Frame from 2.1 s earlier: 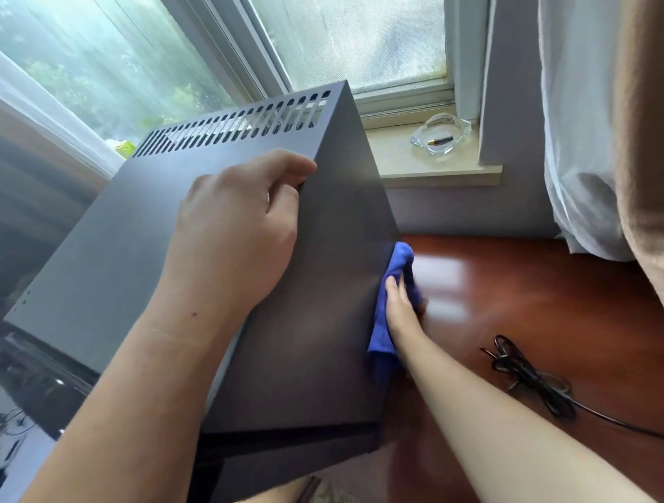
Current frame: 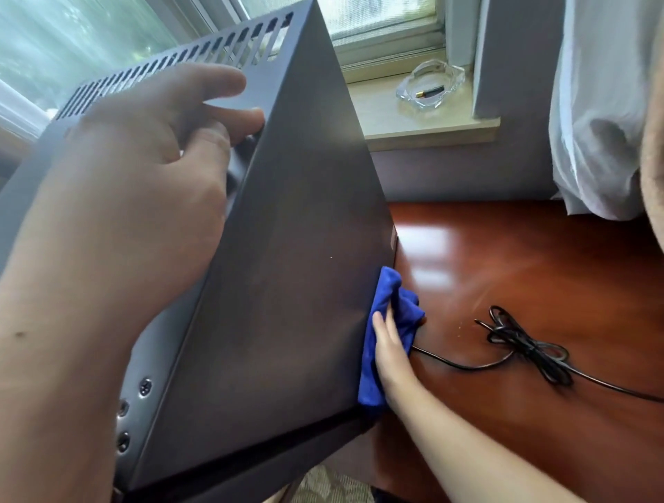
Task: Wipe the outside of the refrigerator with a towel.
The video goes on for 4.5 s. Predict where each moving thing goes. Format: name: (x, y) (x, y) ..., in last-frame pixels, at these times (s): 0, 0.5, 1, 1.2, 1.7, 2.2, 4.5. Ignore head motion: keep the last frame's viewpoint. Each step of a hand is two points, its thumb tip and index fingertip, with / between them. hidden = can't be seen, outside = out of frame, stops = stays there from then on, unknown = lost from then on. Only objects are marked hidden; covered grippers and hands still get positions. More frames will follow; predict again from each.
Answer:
blue towel: hidden (389, 243) (346, 267) (261, 345) outside (319, 489) hidden

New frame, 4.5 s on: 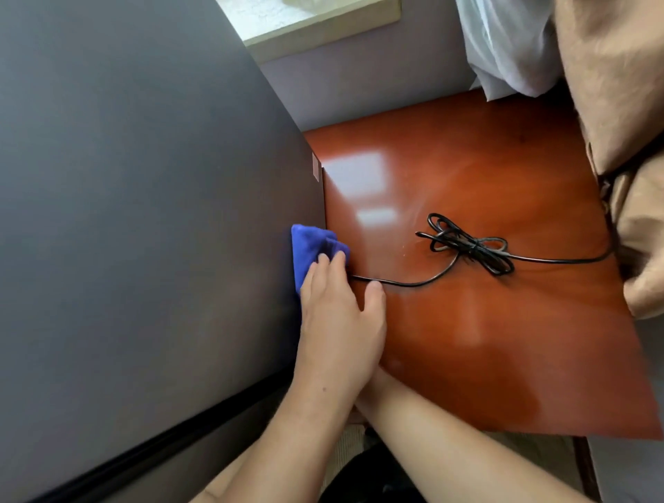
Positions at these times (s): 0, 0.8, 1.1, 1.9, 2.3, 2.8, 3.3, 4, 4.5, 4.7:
blue towel: hidden (333, 201) (315, 245) outside outside hidden outside outside outside outside
left hand: (371, 273)/(345, 253) (353, 247)/(325, 215) (385, 311)/(355, 263) outside outside unknown

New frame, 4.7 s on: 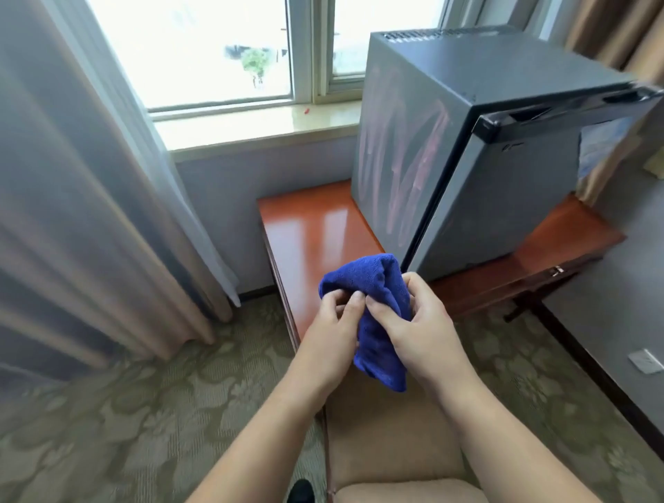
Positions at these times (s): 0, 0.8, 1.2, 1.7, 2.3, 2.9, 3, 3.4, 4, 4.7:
blue towel: (373, 311) (328, 234) (349, 205) (443, 252) (422, 258) (441, 231) (433, 243) (420, 265) (451, 258) (470, 207)
left hand: (363, 291)/(365, 295) (327, 239)/(327, 222) (333, 200)/(345, 185) (420, 251)/(416, 243) (418, 257)/(412, 247) (424, 234)/(419, 226) (422, 244)/(416, 236) (417, 258)/(414, 256) (443, 248)/(433, 255) unknown
right hand: (371, 299)/(383, 302) (327, 225)/(333, 225) (365, 190)/(366, 189) (473, 251)/(489, 251) (445, 241)/(442, 253) (450, 224)/(464, 233) (448, 236)/(457, 245) (443, 251)/(437, 270) (476, 248)/(477, 251) (484, 197)/(485, 195)

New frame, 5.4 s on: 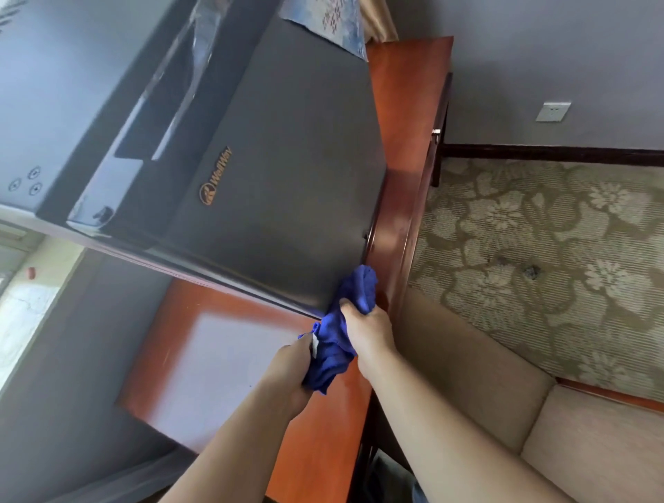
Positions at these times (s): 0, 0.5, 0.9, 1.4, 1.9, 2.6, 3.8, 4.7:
blue towel: (340, 330) (333, 184) (314, 300) (81, 320) (33, 301) outside (109, 285) (269, 323)
left hand: (319, 335)/(331, 346) (322, 264)/(339, 237) (286, 351)/(305, 329) outside/(32, 278) outside/(67, 257) outside (108, 264)/(112, 261) (270, 314)/(270, 320)
right hand: (345, 299)/(345, 310) (325, 147)/(333, 153) (310, 254)/(314, 262) (51, 310)/(74, 300) (39, 295)/(59, 293) outside (140, 284)/(133, 297) (288, 324)/(281, 329)

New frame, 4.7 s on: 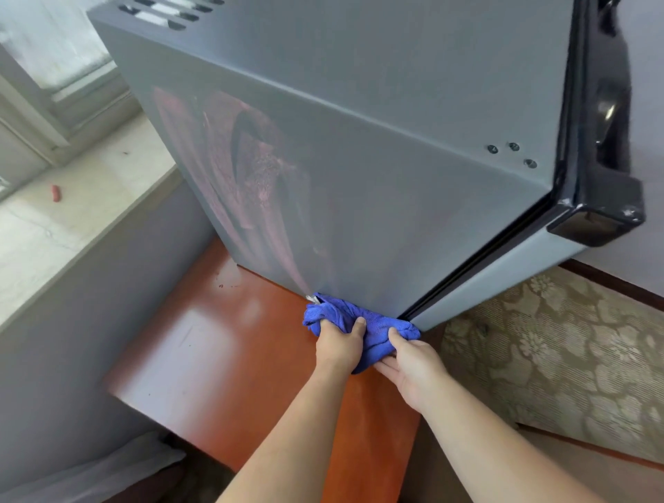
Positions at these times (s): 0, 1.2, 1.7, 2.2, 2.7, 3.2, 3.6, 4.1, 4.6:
blue towel: (358, 327) (317, 321) (249, 302) (132, 113) (254, 171) (284, 193) (204, 165) (165, 131) (182, 198)
left hand: (362, 317)/(346, 323) (262, 316)/(262, 304) (232, 286)/(249, 270) (204, 157)/(177, 99) (296, 220)/(299, 182) (326, 259)/(336, 224) (246, 196)/(254, 166) (215, 180)/(214, 147) (186, 199)/(185, 156)
right hand: (388, 331)/(377, 335) (351, 340)/(329, 309) (318, 390)/(265, 333) (345, 107)/(277, 86) (357, 93)/(285, 70) (350, 110)/(280, 95) (345, 107)/(280, 98) (336, 116)/(278, 105) (326, 118)/(280, 104)

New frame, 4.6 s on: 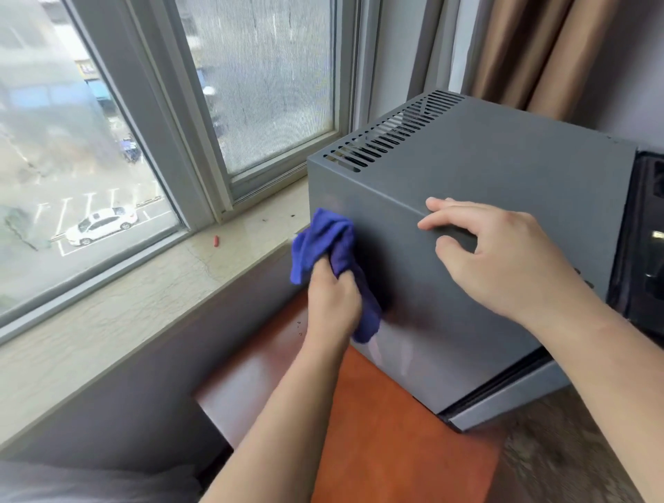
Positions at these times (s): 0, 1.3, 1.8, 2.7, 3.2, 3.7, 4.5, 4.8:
blue towel: (332, 264) (353, 239) (396, 291) (407, 296) (374, 350) (398, 397) (353, 354) (355, 353)
left hand: (333, 266)/(342, 240) (333, 219)/(316, 210) (375, 269)/(375, 253) (376, 274)/(376, 263) (365, 352)/(371, 330) (386, 369)/(376, 359) (353, 344)/(346, 339) (352, 350)/(352, 334)
right hand: (447, 237)/(419, 225) (437, 240)/(418, 225) (429, 242)/(412, 227) (428, 250)/(411, 238) (410, 357)/(400, 386) (399, 418)/(405, 409) (404, 388)/(402, 370) (406, 404)/(401, 391)

